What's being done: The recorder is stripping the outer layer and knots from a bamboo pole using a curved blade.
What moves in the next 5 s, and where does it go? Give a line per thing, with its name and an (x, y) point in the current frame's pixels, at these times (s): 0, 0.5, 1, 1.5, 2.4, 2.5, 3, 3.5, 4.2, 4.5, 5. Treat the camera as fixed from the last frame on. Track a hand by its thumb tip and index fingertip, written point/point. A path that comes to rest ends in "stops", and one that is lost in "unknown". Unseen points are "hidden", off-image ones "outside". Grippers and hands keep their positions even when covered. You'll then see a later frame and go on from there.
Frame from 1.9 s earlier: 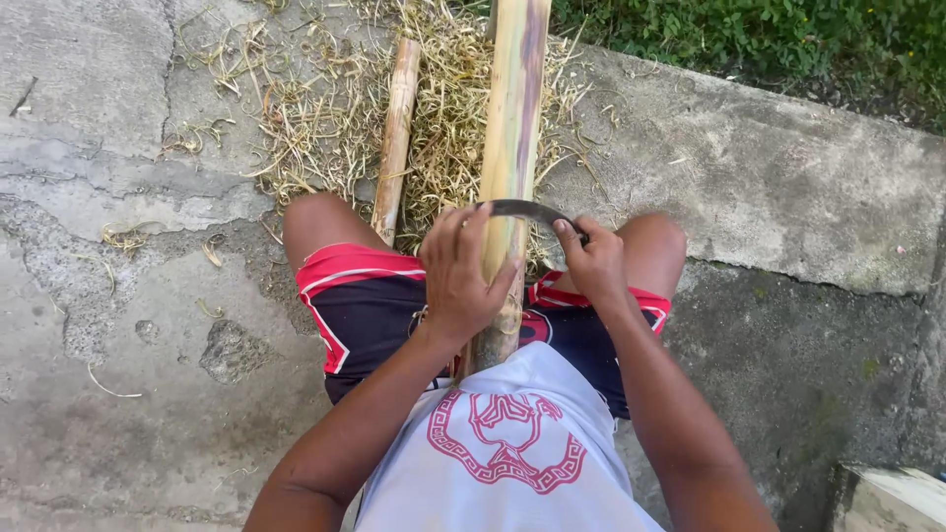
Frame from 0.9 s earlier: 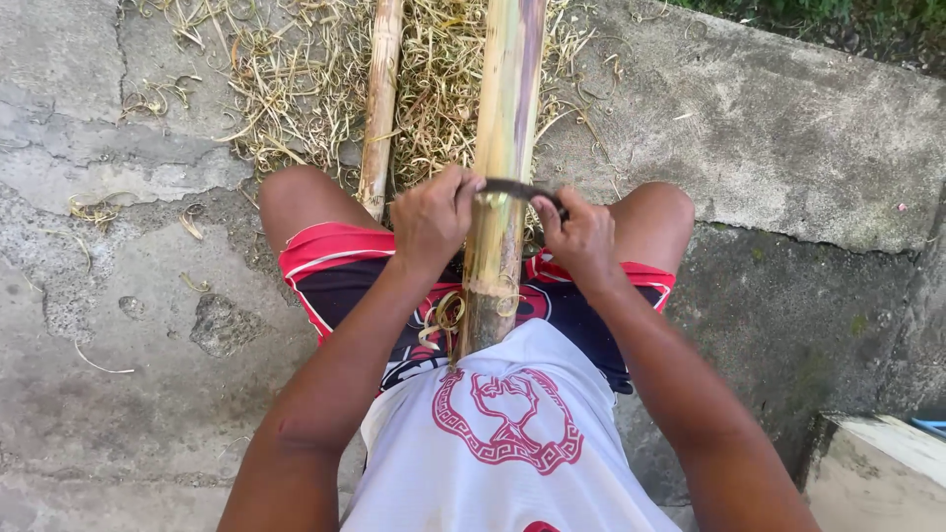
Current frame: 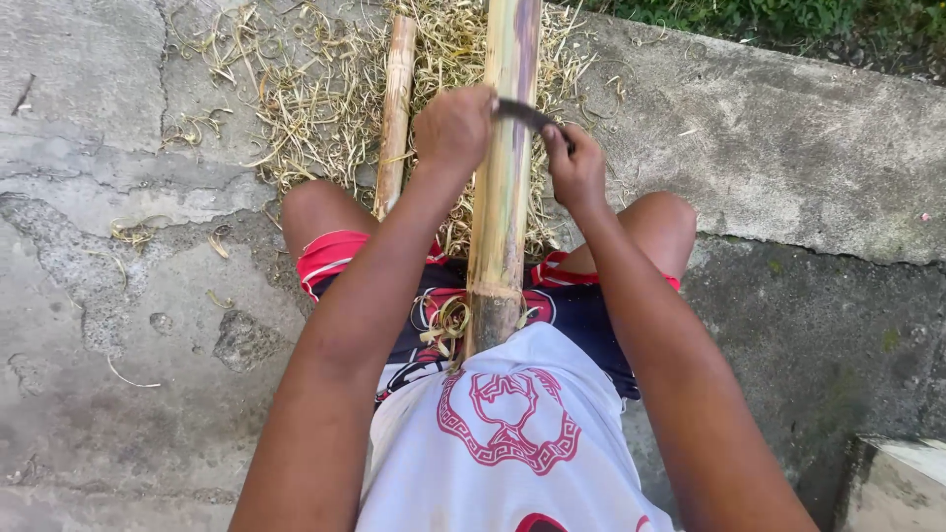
curved sickle blade: (531, 115) (528, 177) (521, 252) (518, 176) (518, 299) (550, 225) (603, 179) (533, 197) (523, 181) (520, 230) (523, 164)
left hand: (487, 90)/(484, 120) (484, 163)/(481, 166) (478, 244)/(475, 245) (474, 165)/(469, 179) (468, 313)/(463, 302) (452, 266)/(429, 241) (513, 293)/(490, 243) (485, 215)/(481, 184) (477, 168)/(472, 174) (477, 224)/(470, 230) (477, 154)/(473, 167)
right hand: (546, 130)/(547, 151) (541, 183)/(546, 198) (535, 263)/(541, 273) (535, 188)/(541, 205) (540, 314)/(547, 315) (573, 258)/(570, 282) (637, 220)/(611, 242) (556, 209)/(556, 232) (537, 185)/(556, 195) (539, 239)/(555, 252) (540, 172)/(551, 187)

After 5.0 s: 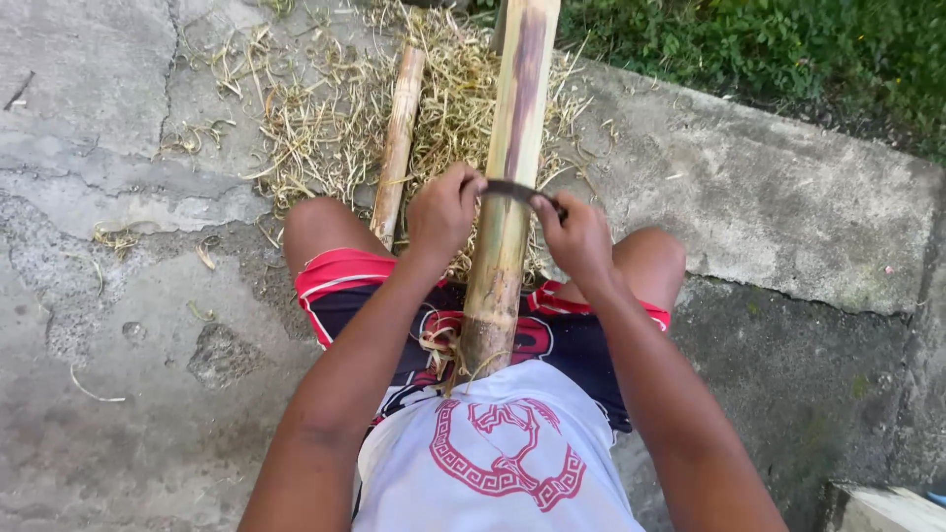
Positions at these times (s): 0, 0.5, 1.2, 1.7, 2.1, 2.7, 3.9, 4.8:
curved sickle blade: (522, 192) (518, 244) (524, 186) (525, 250) (506, 324) (510, 318) (622, 197) (575, 175)
left hand: (480, 180)/(474, 192) (475, 219)/(460, 238) (490, 170)/(480, 177) (489, 232)/(472, 241) (469, 322)/(459, 324) (472, 314)/(461, 320) (525, 326)/(463, 262) (420, 249)/(397, 216)
right hand: (538, 201)/(547, 216) (533, 243)/(543, 259) (541, 199)/(546, 217) (535, 256)/(545, 269) (529, 331)/(531, 334) (532, 321)/(540, 328) (636, 227)/(626, 239) (602, 211)/(592, 228)

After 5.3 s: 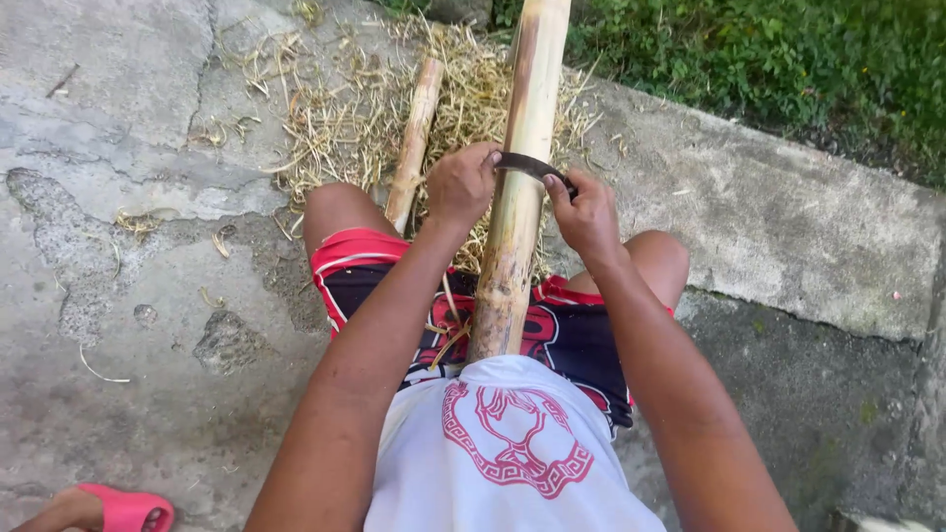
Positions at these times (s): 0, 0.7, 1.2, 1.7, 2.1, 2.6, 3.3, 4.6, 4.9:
curved sickle blade: (534, 167) (521, 295) (530, 187) (522, 268) (528, 251) (538, 175) (522, 287) (528, 227) (526, 248)
left hand: (492, 153)/(497, 158) (480, 291)/(479, 292) (486, 182)/(488, 182) (480, 253)/(482, 255) (482, 243)/(486, 239) (510, 152)/(501, 157) (493, 280)/(483, 285) (490, 220)/(481, 222) (491, 241)/(480, 243)
right hand: (546, 176)/(563, 195) (542, 297)/(556, 307) (549, 197)/(562, 217) (544, 279)/(555, 288) (548, 265)/(551, 280) (552, 185)/(548, 198) (543, 291)/(544, 297) (543, 235)/(555, 248) (541, 258)/(558, 270)

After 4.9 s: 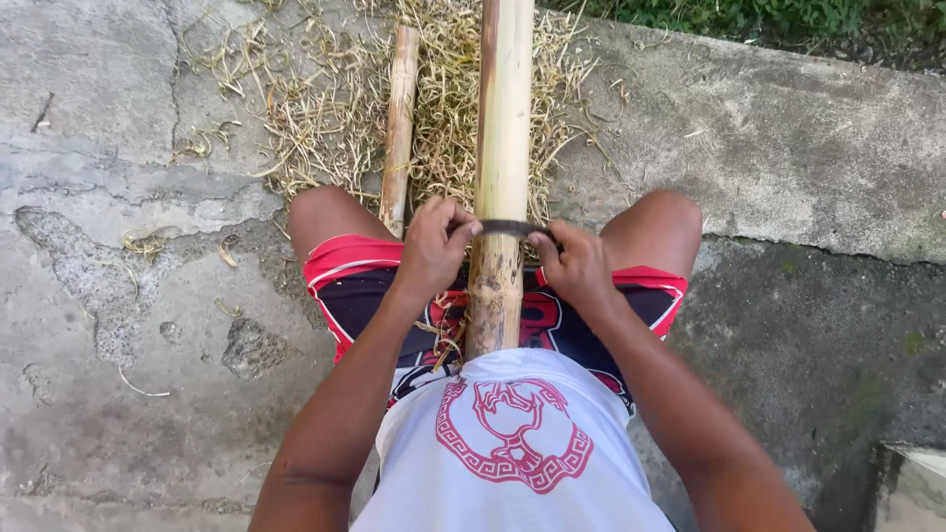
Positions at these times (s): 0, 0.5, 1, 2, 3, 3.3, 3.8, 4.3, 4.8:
curved sickle blade: (514, 228) (513, 197) (517, 239) (518, 233) (520, 292) (560, 186) (525, 180) (527, 194) (598, 215)
left hand: (477, 225)/(466, 228) (471, 197)/(465, 197) (480, 237)/(474, 238) (483, 229)/(476, 232) (474, 295)/(462, 282) (532, 289)/(475, 239) (526, 289)/(499, 247) (483, 184)/(481, 190) (429, 222)/(426, 206)
right hand: (531, 236)/(552, 246) (527, 203)/(544, 214) (533, 243)/(559, 253) (536, 243)/(563, 256) (545, 299)/(544, 309) (593, 215)/(580, 237) (556, 191)/(559, 217) (541, 200)/(556, 208) (610, 241)/(594, 263)

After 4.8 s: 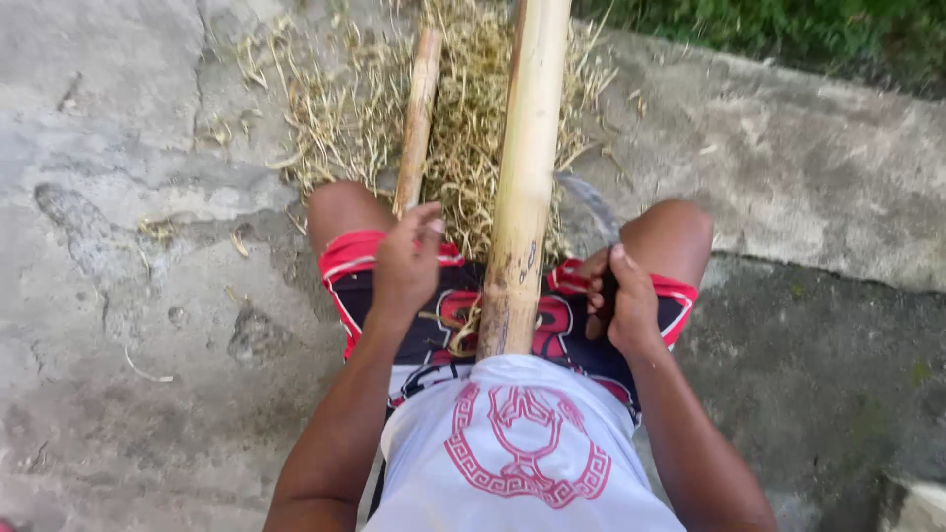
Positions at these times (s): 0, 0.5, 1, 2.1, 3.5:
curved sickle blade: (605, 222) (641, 228) (642, 230) (629, 232) (650, 206)
long thick bamboo pole: (526, 166) (535, 152) (446, 97) (485, 145) (528, 163)
left hand: (438, 219)/(436, 205) (560, 152)/(539, 158) (466, 75)/(446, 47) (483, 108)/(475, 41) (535, 225)/(522, 193)
right hand: (616, 248)/(599, 269) (649, 265)/(622, 282) (648, 266)/(622, 282) (638, 265)/(616, 278) (621, 254)/(626, 249)

